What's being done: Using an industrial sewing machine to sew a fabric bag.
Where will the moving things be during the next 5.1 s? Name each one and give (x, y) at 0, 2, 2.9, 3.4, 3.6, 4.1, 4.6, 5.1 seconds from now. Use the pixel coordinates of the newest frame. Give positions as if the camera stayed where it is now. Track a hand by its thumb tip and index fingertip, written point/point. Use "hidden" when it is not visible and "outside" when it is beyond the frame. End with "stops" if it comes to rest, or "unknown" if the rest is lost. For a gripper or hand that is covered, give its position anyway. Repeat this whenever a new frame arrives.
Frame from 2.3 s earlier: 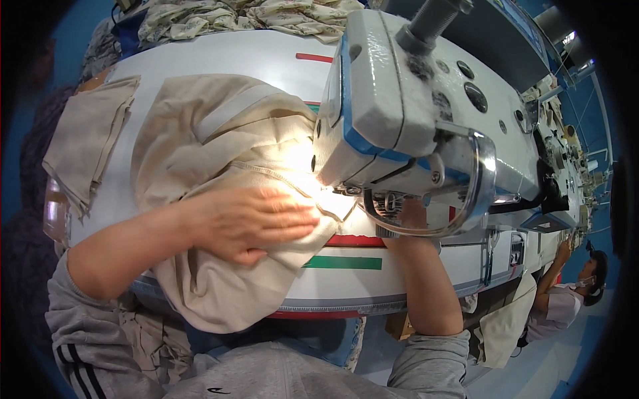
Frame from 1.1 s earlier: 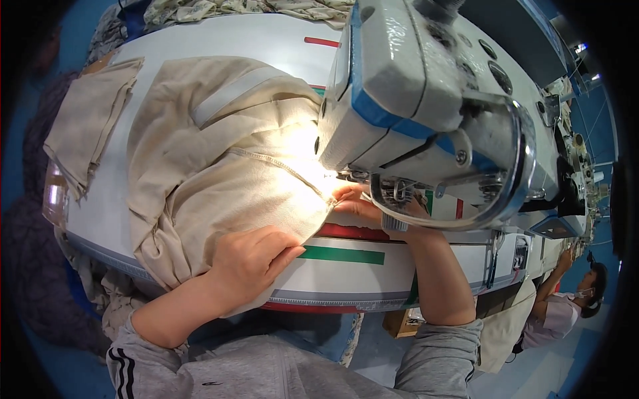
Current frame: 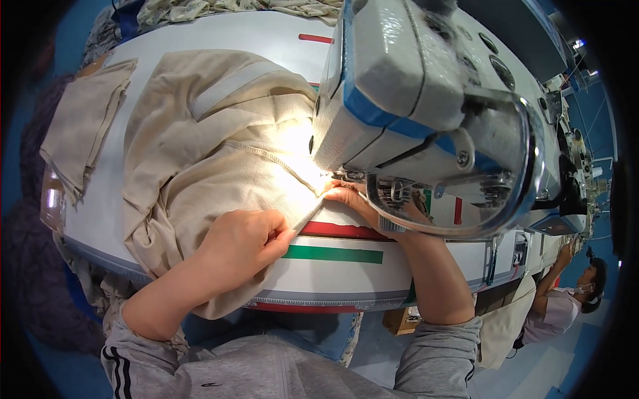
beige fabric bag: (222, 172) (221, 177) (194, 267) (170, 271) (234, 239) (244, 226) (233, 204) (235, 200)
left hand: (290, 235)/(275, 244) (307, 216)/(313, 177) (49, 214)/(64, 198) (14, 248)/(19, 203) (151, 293)/(153, 268) (227, 194)/(246, 162) (301, 223)/(328, 204) (298, 238)/(322, 226)
right hand: (332, 201)/(342, 180) (377, 199)/(385, 189) (315, 329)/(337, 290) (274, 274)/(295, 252) (257, 364)/(246, 354) (292, 372)/(282, 363) (300, 373)/(294, 369) (409, 247)/(427, 219)

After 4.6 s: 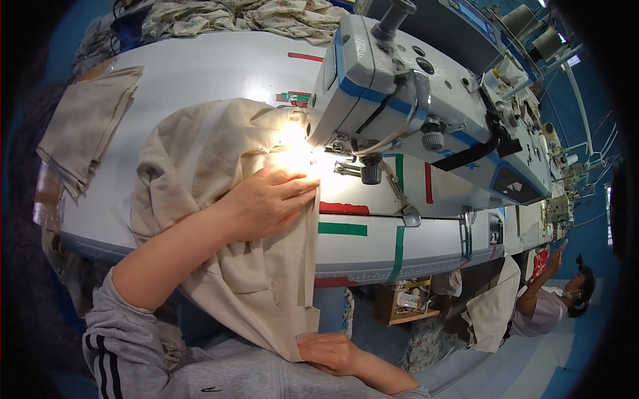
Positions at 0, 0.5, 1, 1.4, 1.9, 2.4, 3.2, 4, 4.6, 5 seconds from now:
beige fabric bag: (235, 195) (236, 190) (231, 190) (232, 184) (233, 187) (241, 192) (245, 213) (243, 185) (229, 192) (228, 189)
metal swing-arm seam guide: (410, 212) (406, 210) (327, 203) (327, 203) (327, 203) (345, 174) stops
left hand: (294, 209)/(317, 191) (292, 222)/(312, 210) (283, 229)/(311, 197) (273, 233)/(308, 201) (295, 235)/(318, 191) (308, 229)/(313, 219) (264, 184)/(275, 152) (268, 146)/(276, 119) (252, 317)/(243, 288) (221, 245)/(232, 207)
right hand: (301, 357)/(295, 352) (389, 228)/(402, 201) (316, 250)/(305, 233) (321, 249)/(311, 237) (326, 248)/(321, 227) (352, 193)/(360, 168) (307, 284)/(298, 285) (309, 252)/(302, 247) (299, 315)/(295, 312) (300, 320)/(298, 314)

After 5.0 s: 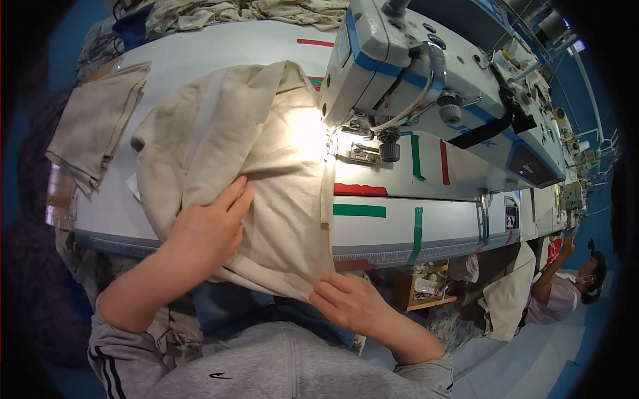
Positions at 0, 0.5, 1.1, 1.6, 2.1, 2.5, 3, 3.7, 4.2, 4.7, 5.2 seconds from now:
beige fabric bag: (245, 175) (240, 176) (245, 174) (235, 178) (222, 189) (223, 186) (225, 187) (225, 187) (238, 95) (238, 95) (243, 114)
beige hemmed fabric panel: (95, 122) (95, 122) (95, 122) (95, 122) (95, 122) (96, 119) (95, 118) (95, 115) (217, 198) (223, 226) (232, 225)
metal swing-arm seam guide: (361, 154) (361, 154) (404, 177) (406, 214) stops
left hand: (239, 231)/(250, 192) (294, 256)/(303, 200) (295, 240)/(306, 196) (303, 268)/(317, 254) (103, 178)/(99, 143) (91, 180)/(97, 160) (95, 171)/(95, 159) (65, 89)/(64, 91) (285, 173)/(292, 154) (251, 188)/(249, 162) (306, 184)/(291, 177)
right hand: (321, 305)/(318, 299) (356, 207)/(357, 190) (378, 211)/(371, 193) (325, 289)/(323, 278) (331, 245)/(333, 238) (336, 242)/(335, 239) (336, 241)/(335, 238) (333, 244)/(330, 239) (309, 302)/(325, 279) (285, 262)/(292, 232) (309, 288)/(321, 285)

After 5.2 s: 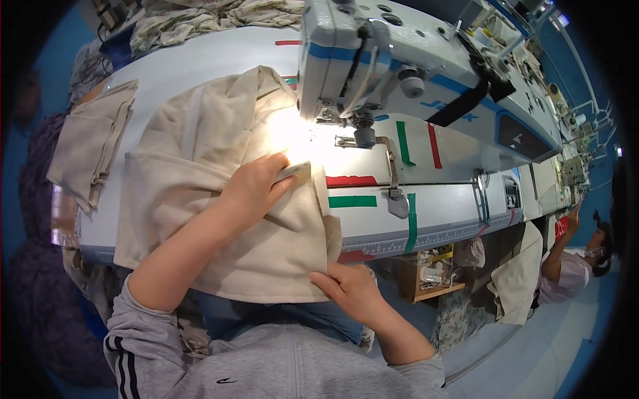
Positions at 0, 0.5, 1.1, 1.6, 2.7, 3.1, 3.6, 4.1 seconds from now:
beige hemmed fabric panel: (225, 227) (224, 221) (227, 218) (226, 211) (223, 215) (221, 213) (223, 208) (226, 202)
left hand: (293, 180)/(277, 175) (301, 170)/(285, 165) (306, 167)/(293, 160) (317, 156)/(304, 152) (298, 174)/(313, 155) (304, 179)/(316, 158) (303, 179)/(317, 157) (300, 175)/(315, 151)
right hand: (305, 283)/(319, 279) (324, 294)/(323, 284) (333, 251)/(324, 211) (326, 271)/(327, 272) (323, 193)/(334, 190) (322, 191)/(334, 193) (322, 204)/(324, 200) (327, 230)/(334, 226)

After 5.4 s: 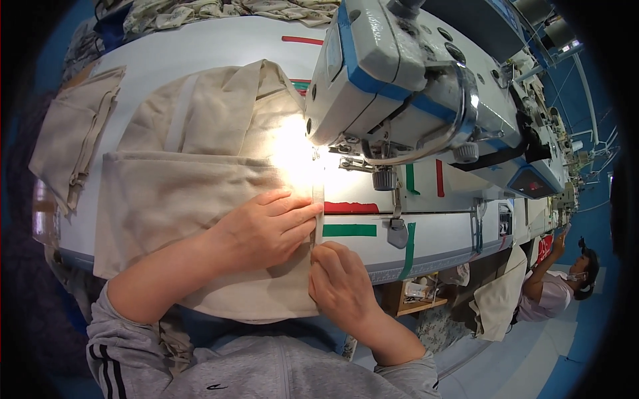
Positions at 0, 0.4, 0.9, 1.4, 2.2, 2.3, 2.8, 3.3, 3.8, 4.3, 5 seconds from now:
beige fabric bag: (220, 115) (221, 104) (220, 105) (221, 106) (222, 103) (217, 103) (222, 102) (219, 99) (221, 94) (219, 92) (218, 82)
beige hemmed fabric panel: (208, 227) (210, 220) (215, 220) (214, 218) (214, 219) (211, 218) (215, 221) (214, 217) (212, 206) (211, 203) (211, 191)
left hand: (297, 238)/(312, 221) (299, 218)/(316, 203) (292, 251)/(309, 235) (296, 246)/(314, 229) (294, 243)/(316, 198) (295, 237)/(314, 194) (300, 204)/(317, 184) (297, 204)/(318, 182) (297, 215)/(319, 190) (293, 222)/(314, 201) (295, 207)/(314, 187)
right hand: (317, 281)/(315, 265) (318, 268)/(318, 256) (318, 268)/(331, 268) (319, 251)/(333, 257) (312, 274)/(322, 267) (313, 265)/(332, 262) (322, 209)/(329, 208) (315, 222)/(321, 217) (315, 250)/(322, 248) (318, 251)/(322, 250) (318, 230)/(323, 230)

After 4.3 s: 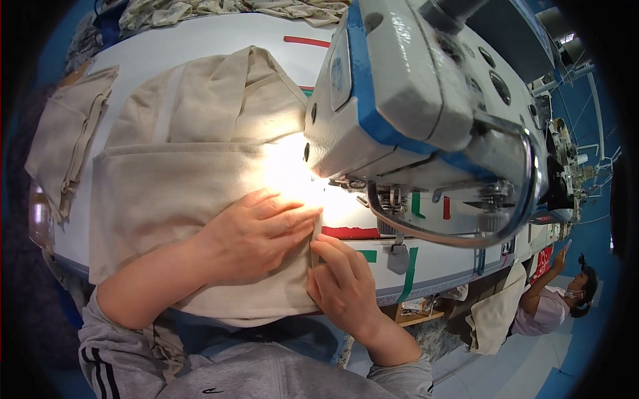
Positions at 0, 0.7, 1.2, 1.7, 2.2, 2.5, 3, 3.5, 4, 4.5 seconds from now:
beige fabric bag: (210, 102) (209, 89) (214, 76) (206, 77) (208, 167) (210, 182) (222, 219) (217, 208) stops
beige hemmed fabric panel: (202, 221) (202, 208) (204, 190) (197, 193) (199, 173) (242, 162) (190, 167) (188, 195) (186, 195) (186, 200)
left hand: (289, 244)/(311, 223) (292, 228)/(312, 207) (295, 209)/(310, 194) (194, 276)/(208, 248) (118, 161)/(138, 135) (189, 175)/(217, 163) (174, 210)/(176, 179) (269, 233)/(277, 220) (283, 255)/(299, 244) (286, 270)/(300, 259)
right hand: (314, 272)/(319, 273) (315, 250)/(320, 252) (321, 241)/(326, 239) (305, 285)/(310, 279) (269, 292)/(252, 278) (265, 248)/(270, 238) (287, 358)/(281, 353) (298, 328)/(291, 320) (308, 341)/(300, 332) (298, 342)/(294, 335)

